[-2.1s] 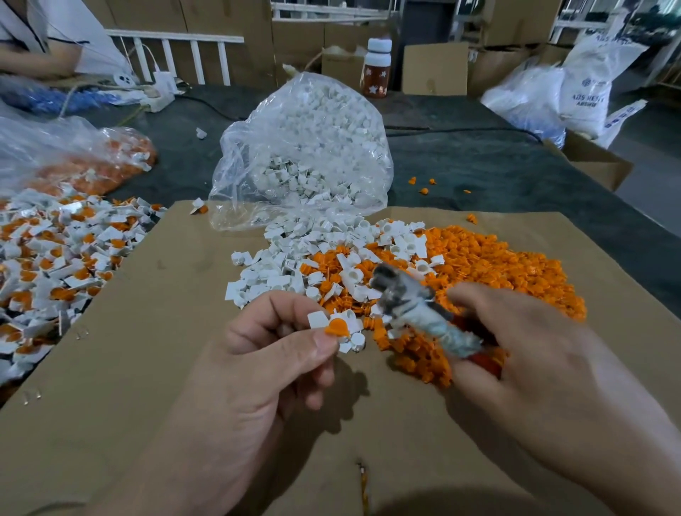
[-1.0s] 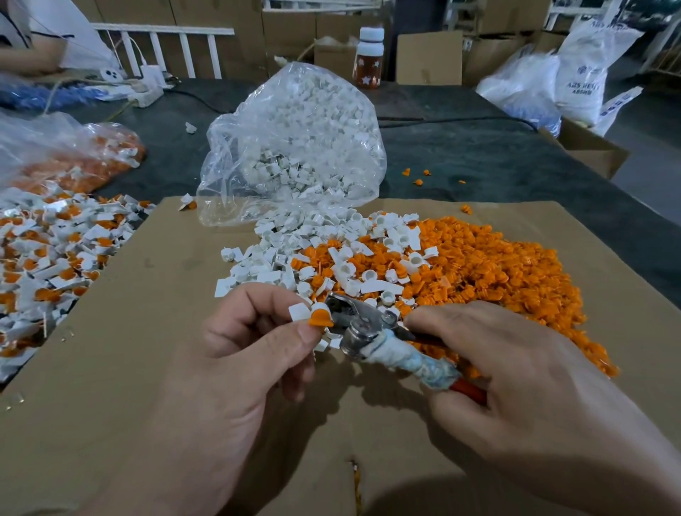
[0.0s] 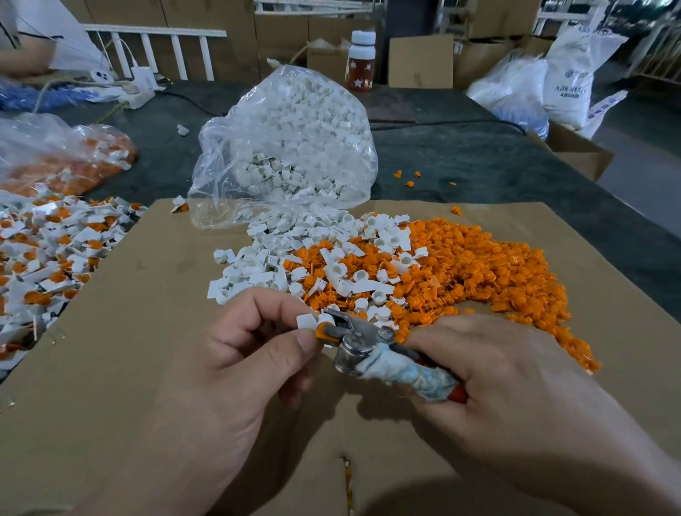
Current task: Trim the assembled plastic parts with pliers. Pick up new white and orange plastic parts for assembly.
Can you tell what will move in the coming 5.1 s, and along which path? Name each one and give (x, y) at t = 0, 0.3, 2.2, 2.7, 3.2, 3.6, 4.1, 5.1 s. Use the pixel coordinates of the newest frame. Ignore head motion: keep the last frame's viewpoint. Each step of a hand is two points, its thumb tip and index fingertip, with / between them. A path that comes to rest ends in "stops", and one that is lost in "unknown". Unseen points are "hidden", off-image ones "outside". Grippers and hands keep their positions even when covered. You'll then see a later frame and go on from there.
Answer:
red-handled pliers with cloth wrap: (390, 360) (384, 357) (401, 316) stops
assembled white and orange plastic part: (317, 326) (309, 320) (353, 363) (353, 367) hidden hidden hidden hidden
white plastic part: hidden hidden hidden hidden (302, 341) (305, 347) (304, 348) (320, 366)
left hand: (316, 347)/(314, 335) (304, 339)/(307, 330) (351, 367)/(344, 372) (349, 363)/(347, 370) (222, 257)/(237, 263) (324, 370)/(309, 350) (305, 357)/(320, 335) (360, 374)/(320, 358)
right hand: (404, 382)/(417, 387) (396, 378)/(413, 384) (357, 368)/(361, 387) (355, 371)/(363, 383) (355, 387)/(365, 392) (348, 377)/(367, 376) (390, 347)/(406, 357) (388, 349)/(355, 324)

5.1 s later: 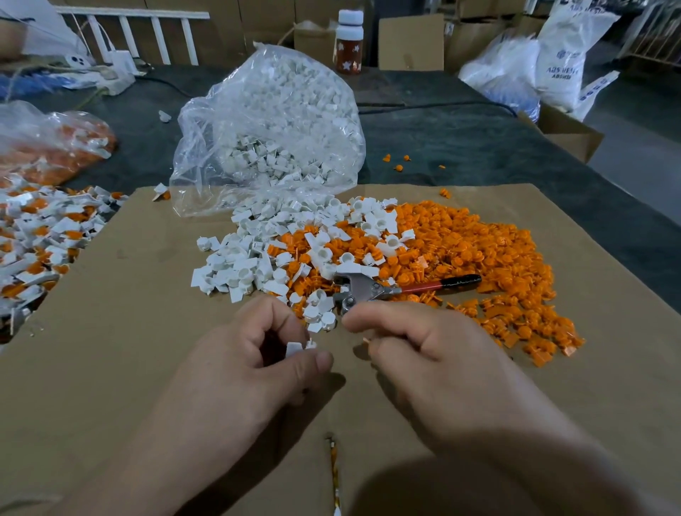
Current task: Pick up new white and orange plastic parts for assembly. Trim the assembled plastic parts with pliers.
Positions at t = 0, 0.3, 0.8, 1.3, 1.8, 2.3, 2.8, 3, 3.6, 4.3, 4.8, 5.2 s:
red-handled pliers with cloth wrap: (385, 293) (385, 293) (385, 293) (385, 293) (385, 293) (385, 293) (385, 293) (385, 293) (385, 293) (385, 293) (384, 307) (388, 308)
white plastic part: (299, 348) (303, 352) (311, 360) (314, 352) (310, 327) (327, 326) (333, 341) (328, 335) (331, 349) (334, 341) (293, 308) (293, 307)
orange plastic part: (367, 342) (372, 317) (378, 318) (367, 316) (353, 321) (342, 333) (345, 345) (342, 339) (348, 363) (352, 354) (310, 316) (309, 312)
left hand: (342, 355)/(304, 341) (330, 343)/(300, 353) (334, 355)/(309, 356) (325, 338)/(313, 357) (344, 366)/(318, 342) (335, 341)/(334, 328) (346, 361)/(342, 322) (338, 357)/(336, 321) (344, 375)/(339, 350) (349, 376)/(340, 345) (316, 332)/(308, 320) (319, 338)/(305, 322)
right hand: (372, 330)/(339, 307) (376, 320)/(350, 297) (376, 310)/(357, 297) (374, 332)/(360, 304) (350, 329)/(357, 323) (347, 337)/(339, 342) (350, 348)/(342, 360) (352, 340)/(337, 343) (347, 352)/(327, 332) (352, 339)/(335, 335) (395, 342)/(404, 261) (397, 337)/(393, 280)

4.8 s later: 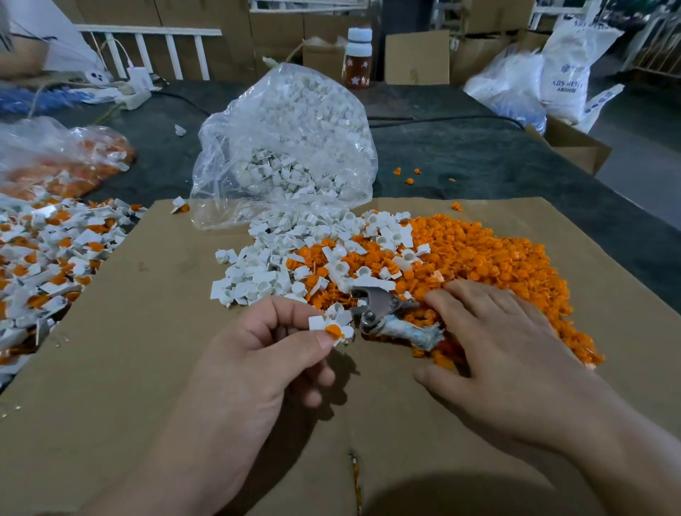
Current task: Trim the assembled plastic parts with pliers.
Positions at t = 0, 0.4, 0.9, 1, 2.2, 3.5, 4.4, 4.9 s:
red-handled pliers with cloth wrap: (404, 322) (409, 323) (401, 320) (397, 333) (399, 351) (416, 311) stops
white plastic part: (322, 325) (322, 322) (307, 306) (303, 305) (323, 319) (363, 350) (392, 385) (351, 348)
orange plastic part: (334, 331) (333, 328) (320, 312) (317, 310) (334, 329) hidden hidden hidden
left hand: (340, 347)/(332, 335) (343, 353)/(329, 337) (329, 343)/(312, 321) (318, 339)/(309, 318) (324, 342)/(325, 330) (352, 352)/(359, 355) (382, 379)/(382, 360) (354, 347)/(349, 367)
right hand: (416, 357)/(421, 276) (417, 353)/(411, 294) (433, 354)/(410, 300) (430, 365)/(403, 310) (413, 372)/(423, 374) (369, 350)/(368, 361) (381, 364)/(404, 394) (373, 343)/(376, 383)

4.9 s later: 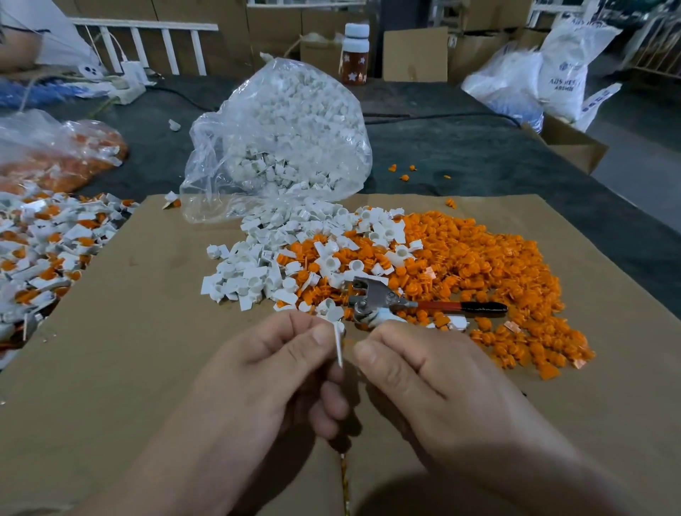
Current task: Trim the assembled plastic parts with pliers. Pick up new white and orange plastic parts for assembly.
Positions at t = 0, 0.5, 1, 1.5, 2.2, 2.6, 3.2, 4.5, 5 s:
white plastic part: hidden (283, 335) (300, 357) (318, 350) (348, 338) (336, 338) (331, 326) (331, 335) (340, 334)
orange plastic part: hidden (305, 337) (305, 337) (330, 347) (367, 362) (395, 337) (402, 310) (360, 338) (365, 335)
right hand: (358, 337)/(363, 378) (353, 359)/(364, 366) (343, 370)/(334, 318) (338, 371)/(328, 315) (360, 361)/(362, 353) (401, 349)/(366, 345) (399, 307)/(379, 294) (371, 339)/(357, 336) (373, 334)/(359, 335)

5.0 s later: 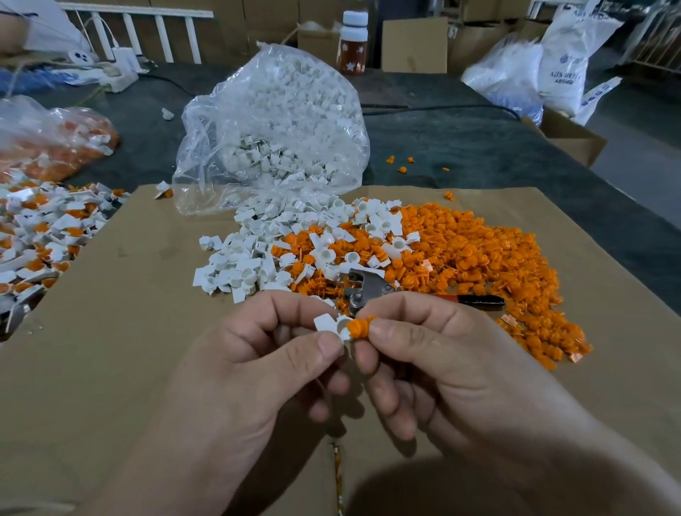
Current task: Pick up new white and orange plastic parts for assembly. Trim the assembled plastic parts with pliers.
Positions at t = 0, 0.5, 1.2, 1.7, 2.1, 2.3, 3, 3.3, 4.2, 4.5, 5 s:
red-handled pliers with cloth wrap: (385, 288) (385, 288) (385, 288) (385, 288) (385, 288) (394, 310) (401, 312) (416, 262) (377, 327) (376, 331) (380, 340)
white plastic part: (334, 327) (339, 335) (340, 349) (343, 355) (307, 319) (294, 308) (300, 309) (290, 300) (287, 298) (294, 300) (295, 301)
orange plastic part: (360, 328) (352, 341) (354, 360) (359, 369) (321, 326) (308, 313) (311, 314) (303, 304) (303, 306) (308, 311) (308, 313)
left hand: (345, 357)/(338, 326) (345, 362)/(344, 329) (350, 380)/(342, 346) (358, 389)/(347, 352) (331, 357)/(317, 327) (318, 342)/(300, 318) (322, 346)/(306, 318) (309, 334)/(296, 309) (316, 337)/(296, 306) (304, 329)/(302, 308) (298, 328)/(299, 312)
right hand: (368, 327)/(354, 327) (354, 344)/(352, 356) (356, 350)/(338, 333) (356, 355)/(347, 341) (391, 319)/(388, 268) (399, 346)/(407, 270) (405, 340)/(395, 272) (433, 312)/(419, 257) (421, 364)/(382, 297) (417, 366)/(379, 309) (403, 369)/(394, 359)

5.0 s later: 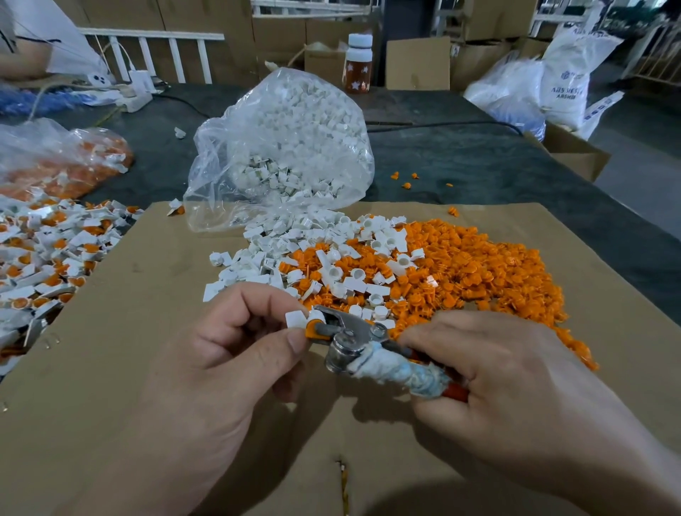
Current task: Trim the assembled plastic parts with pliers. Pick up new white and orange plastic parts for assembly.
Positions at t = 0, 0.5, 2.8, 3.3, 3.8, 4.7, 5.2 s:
red-handled pliers with cloth wrap: (385, 359) (383, 360) (404, 318) stops
white plastic part: (303, 319) (303, 323) (354, 368) hidden hidden hidden hidden
white plastic part: hidden hidden hidden hidden (340, 374) (355, 357) (372, 342)
right hand: (408, 387)/(399, 376) (405, 389)/(408, 388) (361, 360)/(370, 387) (349, 363)/(354, 367) (331, 385)/(317, 344) (360, 348)/(341, 348) (380, 321)/(361, 326)

